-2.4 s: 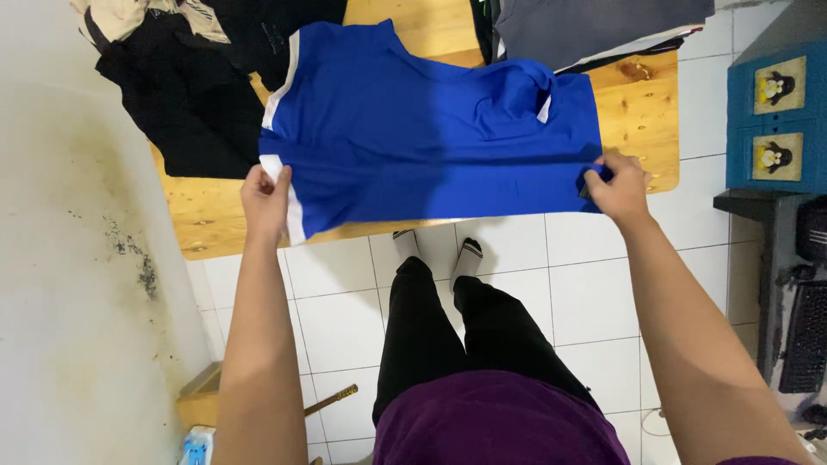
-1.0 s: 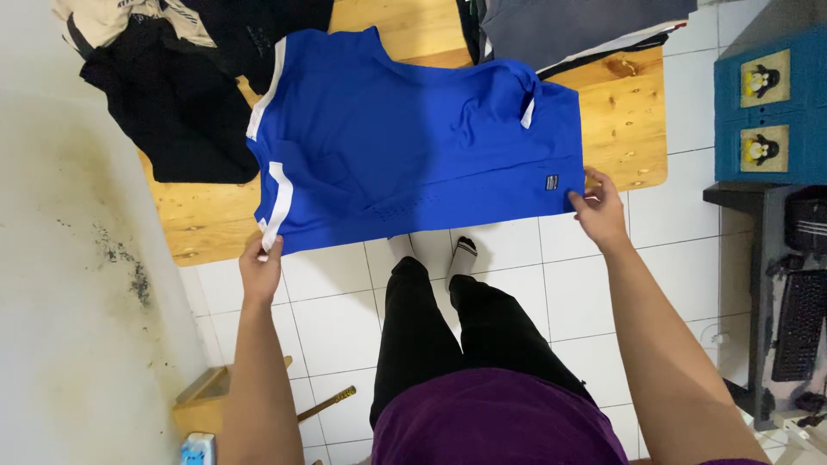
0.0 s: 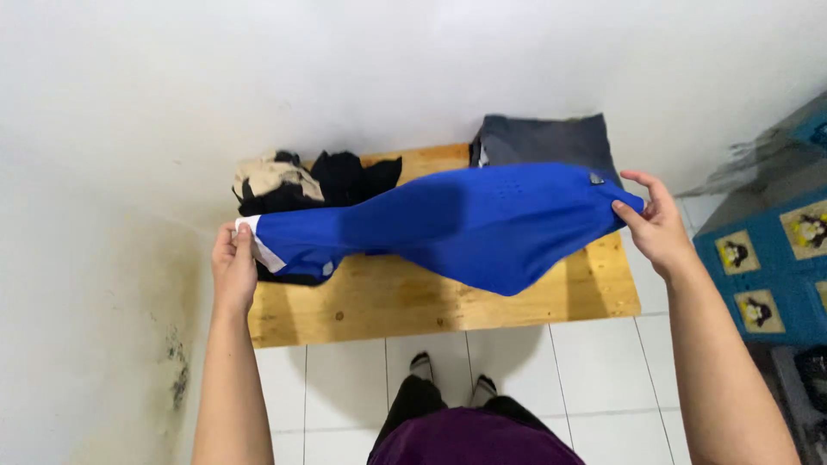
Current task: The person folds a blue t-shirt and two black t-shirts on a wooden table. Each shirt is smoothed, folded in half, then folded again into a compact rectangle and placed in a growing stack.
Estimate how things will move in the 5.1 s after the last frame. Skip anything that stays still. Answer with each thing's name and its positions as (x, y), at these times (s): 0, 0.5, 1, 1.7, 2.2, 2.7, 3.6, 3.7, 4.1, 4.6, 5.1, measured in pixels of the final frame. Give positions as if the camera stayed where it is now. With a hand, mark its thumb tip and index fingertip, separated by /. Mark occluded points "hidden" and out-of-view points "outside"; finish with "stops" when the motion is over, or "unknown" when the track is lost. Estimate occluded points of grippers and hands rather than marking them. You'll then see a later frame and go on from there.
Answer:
blue t-shirt with white trim: (452, 222) (445, 210) (433, 214) (448, 213) (446, 242) (447, 186) (444, 262) (444, 257) (441, 255) (445, 252) (452, 259)
left hand: (242, 226)/(249, 233) (175, 183)/(187, 191) (223, 197)/(214, 184) (190, 202)/(196, 217) (301, 228)/(293, 222) (283, 233)/(277, 223) (358, 327)/(350, 313) (373, 326)/(366, 306) (383, 320)/(365, 290) (384, 253)/(374, 233) (398, 196)/(396, 184)
right hand: (615, 203)/(622, 174) (702, 137)/(699, 130) (659, 170)/(665, 146) (700, 156)/(703, 167) (621, 155)/(624, 155) (673, 187)/(654, 194) (559, 323)/(557, 312) (540, 323)/(539, 307) (529, 324)/(535, 301) (514, 269)/(526, 262) (526, 252)/(527, 257)

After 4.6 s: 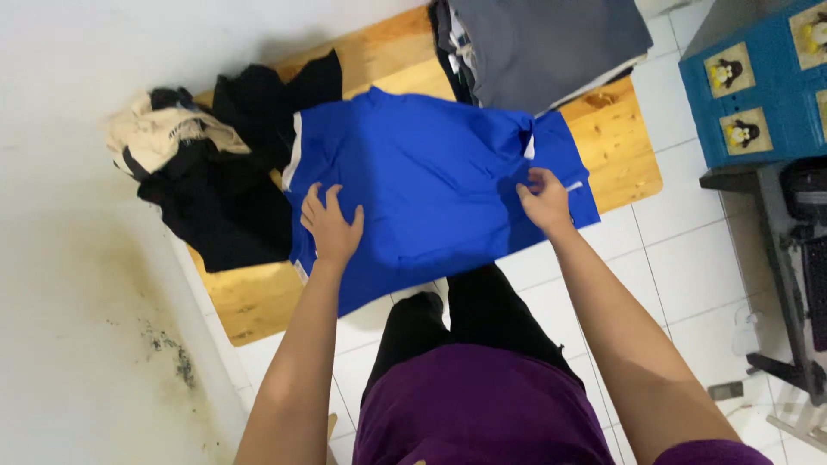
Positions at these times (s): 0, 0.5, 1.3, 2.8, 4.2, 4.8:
blue t-shirt with white trim: (433, 187) (440, 194) (447, 190) (447, 187) (441, 218) (439, 213)
left hand: (359, 210)/(339, 189) (351, 124)/(343, 107) (359, 143)/(360, 141) (326, 133)/(323, 100) (319, 200)/(307, 189) (383, 241)/(349, 214)
right hand: (518, 186)/(529, 172) (524, 154)/(526, 160) (595, 84)/(595, 77) (610, 88)/(608, 83) (554, 148)/(567, 145) (490, 200)/(485, 174)

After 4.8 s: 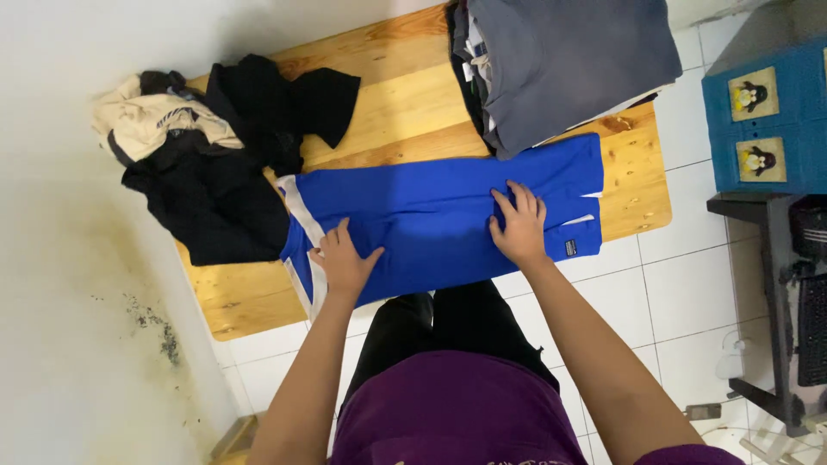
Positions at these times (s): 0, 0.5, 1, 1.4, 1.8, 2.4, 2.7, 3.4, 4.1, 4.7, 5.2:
blue t-shirt with white trim: (439, 226) (439, 226) (439, 226) (446, 224) (439, 224) (458, 223) (456, 230) (375, 243) (364, 239) stops
left hand: (380, 252)/(346, 221) (382, 271)/(369, 267) (435, 292)/(418, 255) (554, 268)/(559, 241) (583, 270)/(590, 238) (586, 252)/(564, 222) (545, 248)/(541, 237) (434, 265)/(391, 253) (323, 277)/(323, 261) (338, 278)/(312, 259) (373, 298)/(343, 273)
right hand: (495, 219)/(493, 192) (492, 252)/(498, 219) (507, 258)/(503, 238) (597, 188)/(606, 173) (573, 179)/(583, 172) (587, 177)/(591, 170) (577, 175)/(606, 134) (392, 216)/(391, 174) (348, 215)/(338, 175) (362, 253)/(339, 231) (407, 240)/(416, 184)

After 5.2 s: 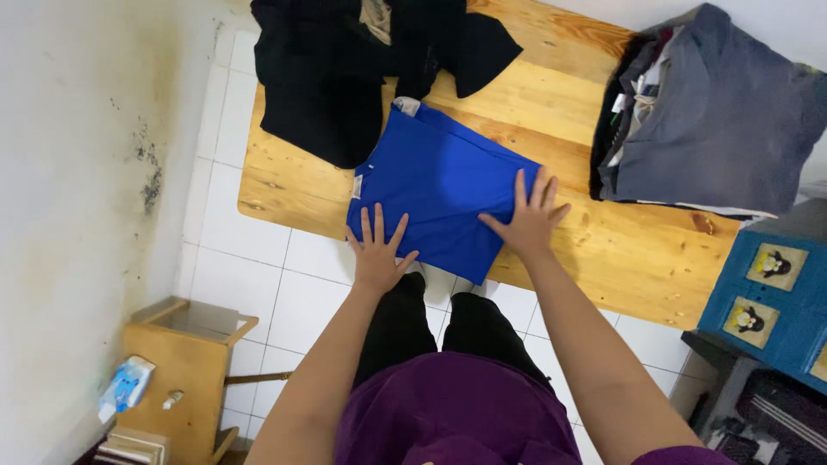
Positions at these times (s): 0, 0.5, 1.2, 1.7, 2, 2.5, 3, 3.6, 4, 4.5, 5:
blue t-shirt with white trim: (439, 191) (443, 191) (471, 216) (678, 209) (743, 222) outside (733, 135) (732, 134) stops
left hand: (417, 252)/(406, 213) (470, 283)/(490, 266) (397, 178)/(418, 167) (597, 58)/(604, 57) (735, 31)/(721, 45) outside (807, 148)/outside (739, 153)/(666, 97) (730, 142)/(692, 84) (735, 184)/(765, 130) (795, 139)/outside
right hand: (480, 218)/(518, 172) (515, 258)/(510, 220) (562, 219)/(566, 220) outside outside outside (794, 197)/(784, 192) outside outside (793, 154)/outside outside

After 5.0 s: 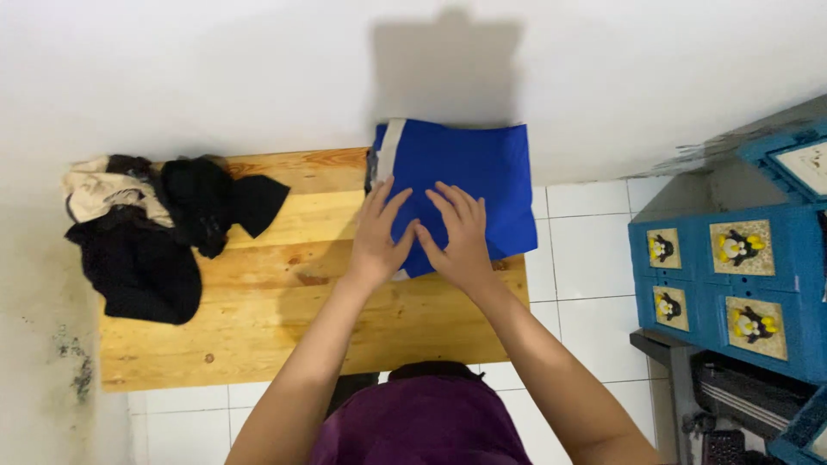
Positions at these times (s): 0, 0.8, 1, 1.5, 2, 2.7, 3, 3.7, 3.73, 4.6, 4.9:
black t-shirt: (136, 269) (136, 269) (136, 269) (131, 264) (116, 277) (90, 334) (112, 304) (64, 348) (52, 365) (247, 390) (249, 379)
left hand: (415, 222)/(411, 191) (105, 322)/(103, 301) (117, 313)/(118, 296) (167, 292)/(154, 279) (152, 330)/(160, 293) (82, 308)/(82, 302) (78, 334)/(67, 312) (27, 345)/(56, 316) (29, 353)/(61, 319) (188, 381)/(186, 361) (148, 372)/(152, 342)
right hand: (418, 226)/(426, 191) (100, 333)/(91, 320) (91, 328)/(84, 315) (152, 316)/(148, 301) (108, 269)/(101, 283) (91, 326)/(101, 312) (157, 304)/(170, 294) (54, 441)/(58, 380) (47, 444)/(53, 389) (319, 388)/(308, 338) (332, 442)/(303, 391)

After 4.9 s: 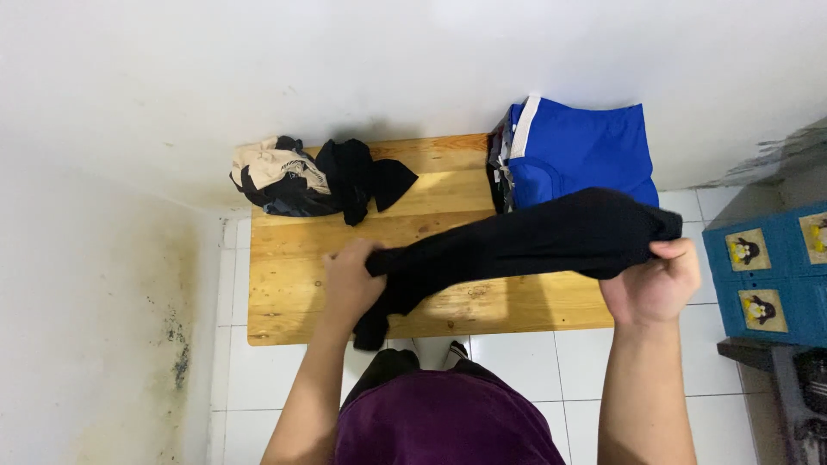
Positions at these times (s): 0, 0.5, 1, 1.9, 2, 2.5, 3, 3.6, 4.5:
black t-shirt: (517, 245) (481, 238) (452, 235) (405, 201) (404, 207) (407, 212) (375, 96) (398, 246) (394, 258)
left hand: (376, 276)/(383, 249) (309, 256)/(316, 240) (273, 231)/(246, 240) (201, 207)/(205, 196) (203, 201)/(206, 192) (258, 196)/(236, 176) (102, 123)/(44, 107) (314, 338)/(308, 338) (308, 315)/(295, 315)
right hand: (656, 246)/(625, 209) (602, 215)/(616, 212) (646, 173)/(631, 179) (620, 147)/(611, 160) (606, 160)/(599, 172) (568, 150)/(560, 155) (689, 73)/(683, 52) (535, 301)/(533, 302) (512, 280)/(520, 282)

